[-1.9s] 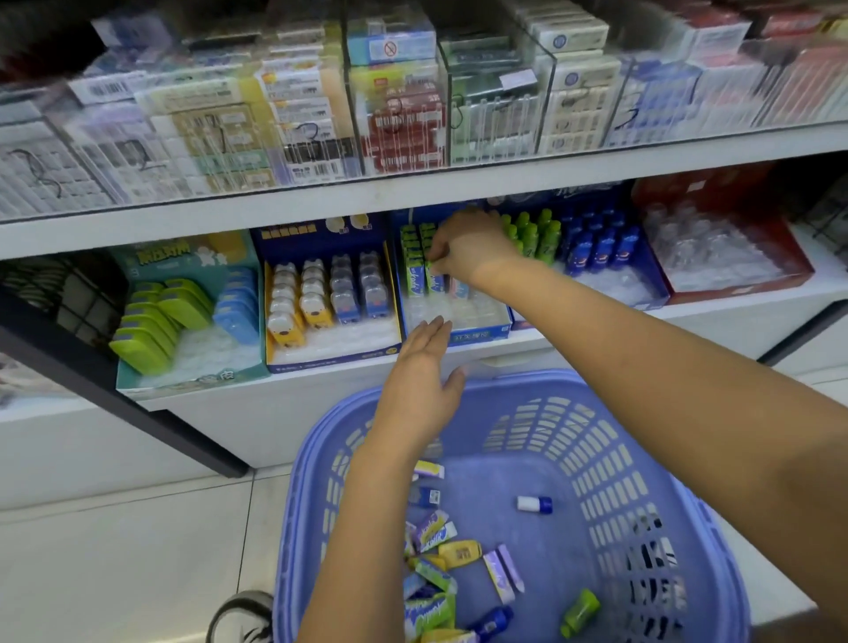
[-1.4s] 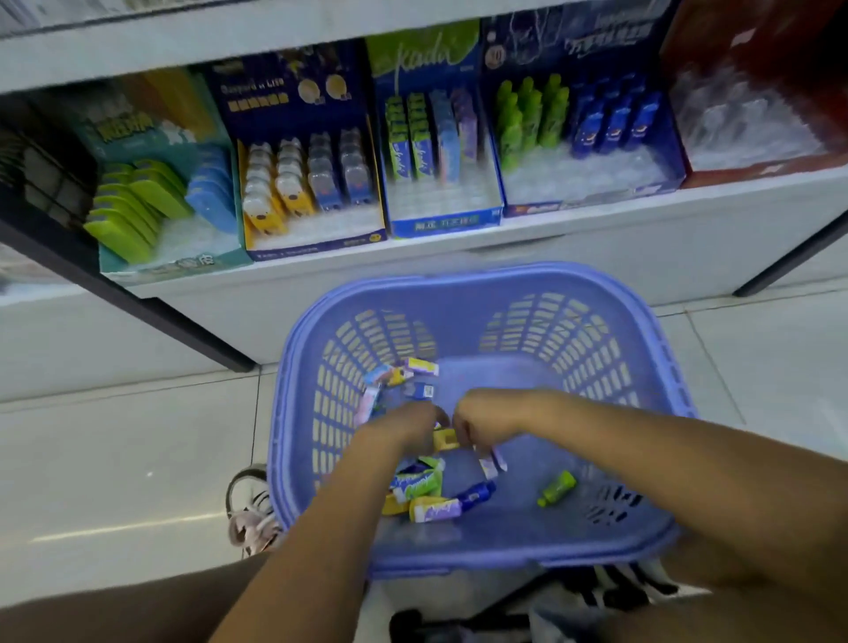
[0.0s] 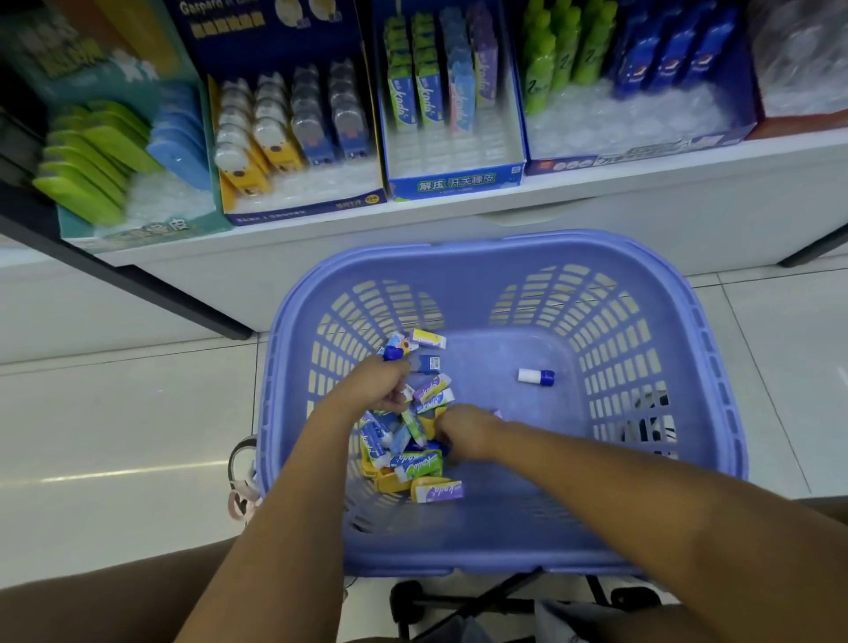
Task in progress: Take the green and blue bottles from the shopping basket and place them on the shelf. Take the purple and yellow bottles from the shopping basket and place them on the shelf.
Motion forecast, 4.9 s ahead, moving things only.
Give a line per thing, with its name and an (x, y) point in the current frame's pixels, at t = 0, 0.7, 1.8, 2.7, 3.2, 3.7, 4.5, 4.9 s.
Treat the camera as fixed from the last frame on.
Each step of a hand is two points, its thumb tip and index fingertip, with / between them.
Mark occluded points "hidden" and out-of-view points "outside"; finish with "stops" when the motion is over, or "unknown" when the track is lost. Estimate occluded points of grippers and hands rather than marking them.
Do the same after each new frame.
blue mini soda bottle: (394, 353) (416, 348) (527, 158) (598, 117) (732, 23) (707, 65) (688, 73) (688, 73)
blue mini soda bottle: hidden (458, 361) (709, 23) (657, 79) (652, 82) stops
left hand: (409, 370)/(406, 378) (446, 361)/(441, 359) (562, 137)/(562, 179) (585, 115)/(595, 120) (679, 44)/(701, 59) (638, 190)/(652, 118) (472, 281)/(478, 279) (431, 428)/(431, 416)
right hand: (455, 452)/(451, 446) (483, 366)/(479, 354) (715, 6)/outside (655, 51)/(683, 16) outside (709, 48)/(714, 36) (531, 251)/(559, 247) (479, 424)/(504, 431)

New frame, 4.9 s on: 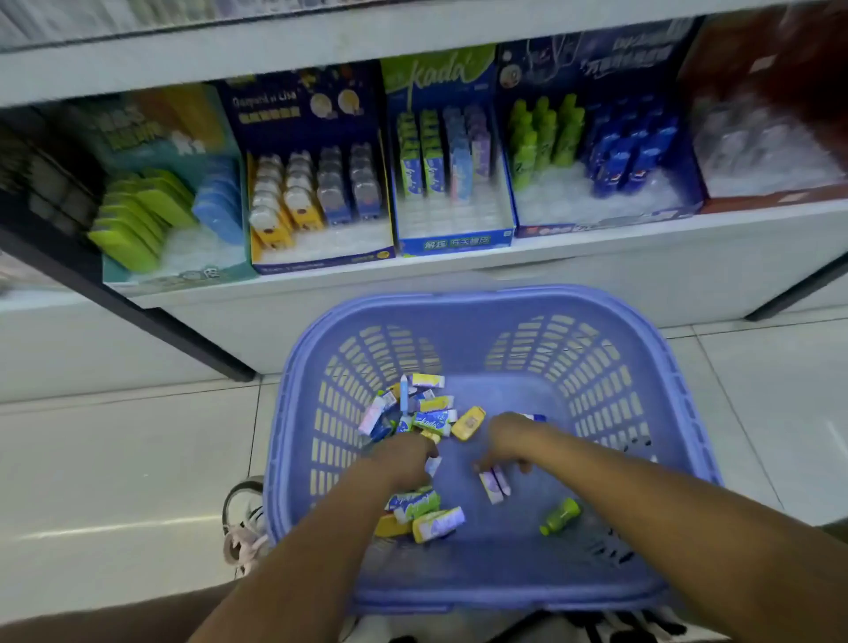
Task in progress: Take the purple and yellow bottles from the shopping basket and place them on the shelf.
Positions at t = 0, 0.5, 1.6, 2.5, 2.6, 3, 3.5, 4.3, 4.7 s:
purple and yellow gum-style pack: (502, 481) (474, 448) (419, 140) (487, 168) (487, 170) (483, 162) stops
purple and yellow gum-style pack: (490, 487) (463, 450) (314, 270) (406, 245) (416, 243) (441, 221) (497, 160) (485, 177) (485, 177)
left hand: (429, 469)/(429, 458) (455, 448)/(446, 448) (310, 250)/(348, 258) (408, 245)/(410, 222) (413, 240)/(416, 220) (438, 223)/(464, 223) (475, 262)/(466, 213) (416, 357)/(426, 350) (421, 407)/(429, 387)
right hand: (475, 466)/(499, 472) (449, 434)/(467, 442) (424, 127)/(431, 110) (490, 148)/(489, 137) (489, 153)/(488, 140) (461, 199)/(439, 181) (506, 149)/(501, 137) (460, 371)/(469, 359) (477, 424)/(463, 411)

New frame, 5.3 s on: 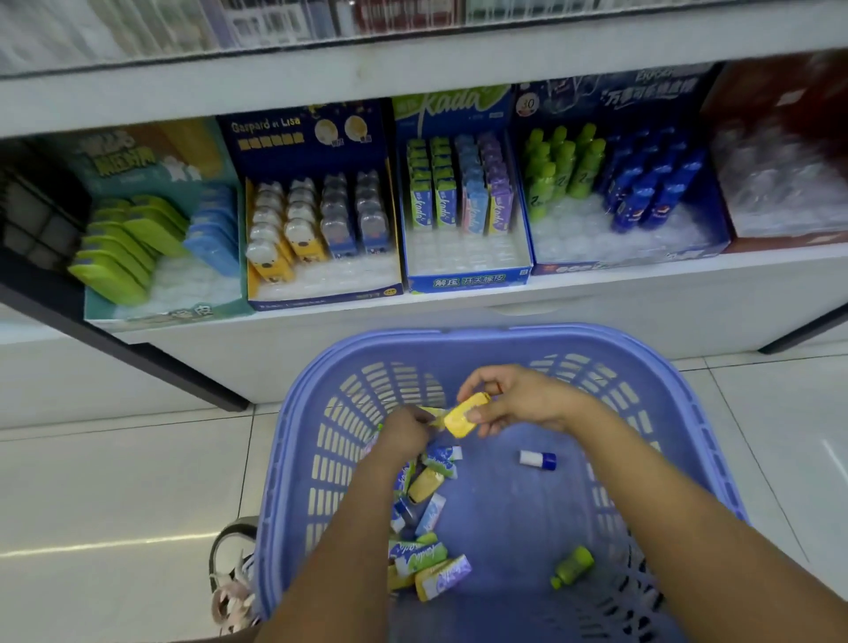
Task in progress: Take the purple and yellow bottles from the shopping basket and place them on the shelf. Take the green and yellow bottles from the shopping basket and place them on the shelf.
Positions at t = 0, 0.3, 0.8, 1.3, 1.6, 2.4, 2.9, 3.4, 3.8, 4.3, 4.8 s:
yellow oval case: (466, 415) (441, 366) (228, 298) (157, 187) (184, 210) (165, 223) (181, 210) stops
purple and yellow gum-style pack: (435, 420) (410, 370) (192, 293) (109, 291) (109, 289) (123, 293) (163, 279) (420, 209) (502, 213) stops
left hand: (433, 429)/(435, 433) (402, 375)/(414, 381) (178, 286)/(220, 286) (88, 295)/(111, 304) (89, 293)/(110, 297) (103, 290)/(114, 297) (122, 283)/(139, 274) (358, 228)/(394, 229) (479, 313)/(466, 251) (458, 297)/(461, 269) (409, 457)/(399, 451)
right hand: (467, 417)/(458, 401) (443, 338)/(438, 336) (225, 295)/(191, 252) (162, 180)/(150, 156) (193, 190)/(192, 186) (195, 206)/(176, 210) (176, 225)/(124, 183) (410, 233)/(411, 201) (509, 206)/(512, 189) (509, 196)/(511, 190) (451, 434)/(445, 419)

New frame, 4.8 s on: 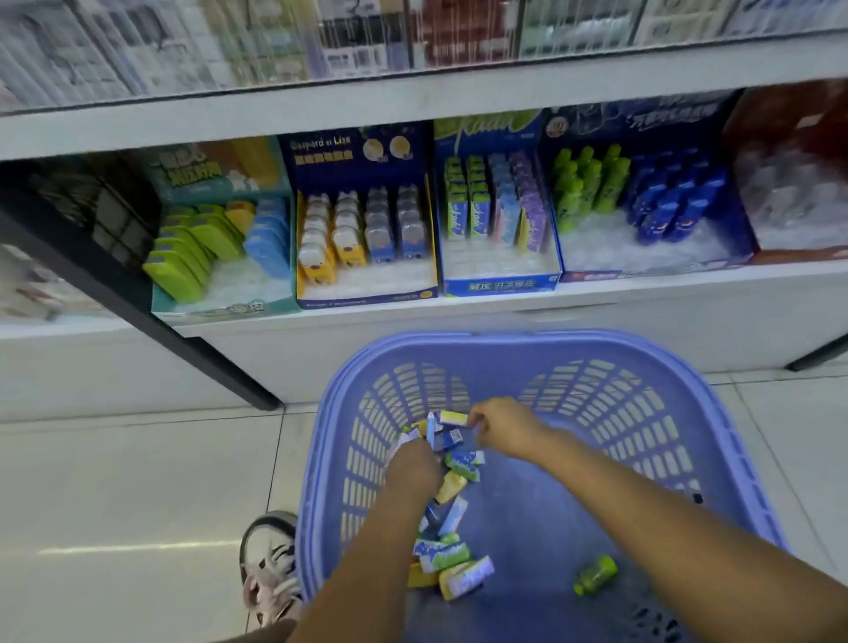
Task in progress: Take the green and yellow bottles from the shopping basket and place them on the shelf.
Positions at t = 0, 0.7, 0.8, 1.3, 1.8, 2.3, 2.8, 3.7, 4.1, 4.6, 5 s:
green and blue gum-style pack: (462, 465) (479, 401) (486, 389) (480, 209) (480, 223) (482, 225) (482, 225) (482, 225) (482, 225) (482, 225) hidden
green and blue gum-style pack: hidden (441, 424) (451, 410) (425, 297) (441, 212) (459, 225) stops
green and blue gum-style pack: hidden (463, 454) (463, 454) (463, 454) (463, 454) (463, 454) (463, 454) (459, 459) (478, 432) (494, 216) (483, 224)
green and blue gum-style pack: hidden hidden hidden hidden hidden hidden hidden hidden (429, 471) (406, 288) (401, 290)
left hand: (434, 459)/(424, 453) (446, 442)/(434, 439) (455, 428)/(439, 423) (427, 293)/(427, 282) (426, 203)/(425, 184) (452, 213)/(455, 199) (467, 213)/(450, 193) (402, 496)/(396, 482) (423, 453)/(422, 449) (397, 288)/(390, 276) (382, 286)/(389, 272)
right hand: (476, 437)/(470, 423) (465, 406)/(472, 398) (471, 390)/(471, 386) (488, 204)/(492, 187) (480, 218)/(482, 204) (488, 267)/(501, 283) (487, 373)/(492, 374) (474, 454)/(468, 443) (474, 443)/(476, 426) (493, 213)/(500, 200) (487, 222)/(490, 209)

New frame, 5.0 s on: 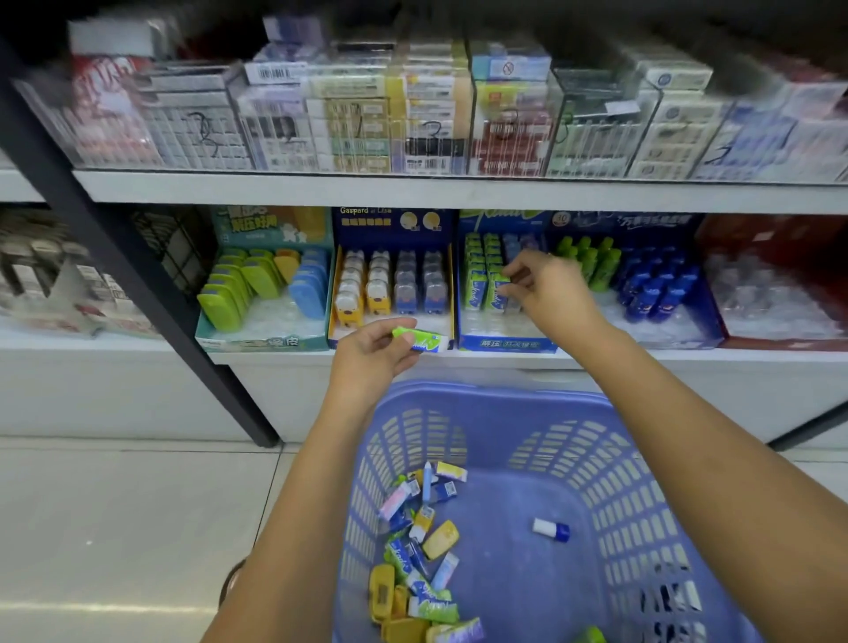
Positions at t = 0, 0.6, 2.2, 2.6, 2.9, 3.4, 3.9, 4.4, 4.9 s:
green and blue gum-style pack: (420, 339) (472, 301) stops
yellow oval case: (440, 538) (440, 538) (440, 538) (440, 538) (470, 518) (496, 435) (434, 326) (280, 262) (283, 276)
yellow and white cartoon eraser: (421, 524) (421, 524) (421, 524) (433, 513) (442, 504) (458, 489) (390, 360) (229, 326) (247, 333)
left hand: (409, 334)/(415, 323) (469, 298)/(463, 308) (436, 434)/(431, 456) (417, 514)/(416, 515) (426, 518)/(419, 501) (470, 468)/(471, 484) (421, 358)/(419, 357) (213, 296)/(237, 299) (219, 304)/(253, 306)
right hand: (501, 289)/(505, 278) (464, 320)/(456, 287) (461, 423)/(468, 415) (453, 525)/(440, 519) (483, 525)/(481, 526) (502, 423)/(496, 442) (443, 323)/(439, 300) (288, 256)/(281, 235) (287, 262)/(287, 255)

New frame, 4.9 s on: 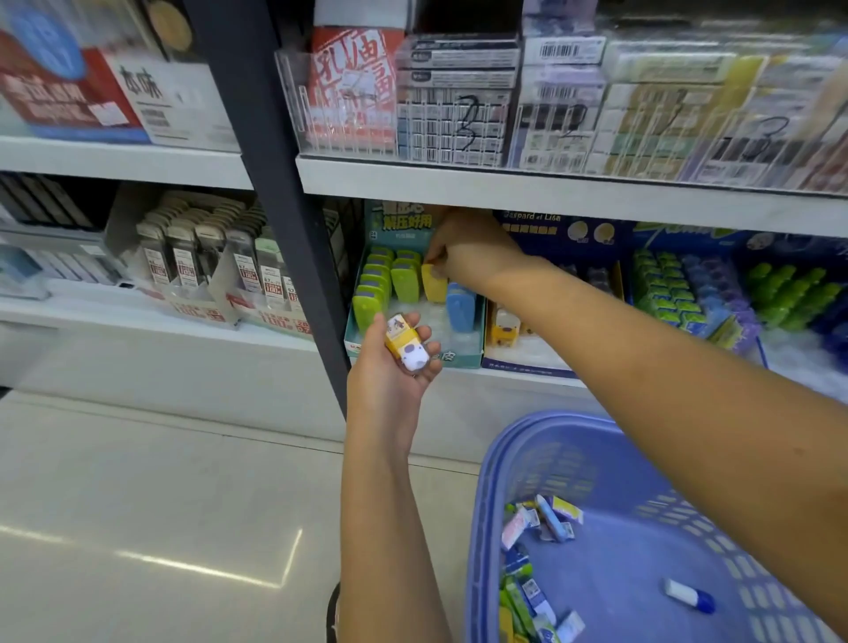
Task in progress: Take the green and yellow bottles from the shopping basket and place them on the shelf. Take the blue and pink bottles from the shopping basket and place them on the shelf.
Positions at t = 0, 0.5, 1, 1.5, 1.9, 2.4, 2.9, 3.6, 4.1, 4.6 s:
yellow and white cartoon eraser: (407, 343) (411, 335) (481, 300) (541, 320) (538, 326) stops
blue and grey cartoon eraser: hidden hidden hidden hidden hidden hidden hidden (613, 564) (652, 447) (615, 327)
blue and grey cartoon eraser: hidden hidden hidden hidden hidden hidden hidden (568, 555) (601, 434) (557, 385)
left hand: (383, 310)/(421, 316) (405, 314)/(419, 314) (477, 304)/(473, 291) (547, 381)/(525, 341) (548, 383)/(525, 343) (573, 400)/(565, 415) (526, 562)/(514, 543) (577, 541)/(581, 544) (640, 441)/(635, 459) (550, 338)/(587, 376)
right hand: (439, 267)/(436, 259) (440, 259)/(452, 263) (487, 314)/(489, 304) (542, 317)/(543, 299) (545, 318)/(548, 307) (589, 416)/(582, 401) (561, 613)/(547, 588) (588, 549)/(590, 555) (643, 441)/(624, 418) (620, 330)/(616, 309)

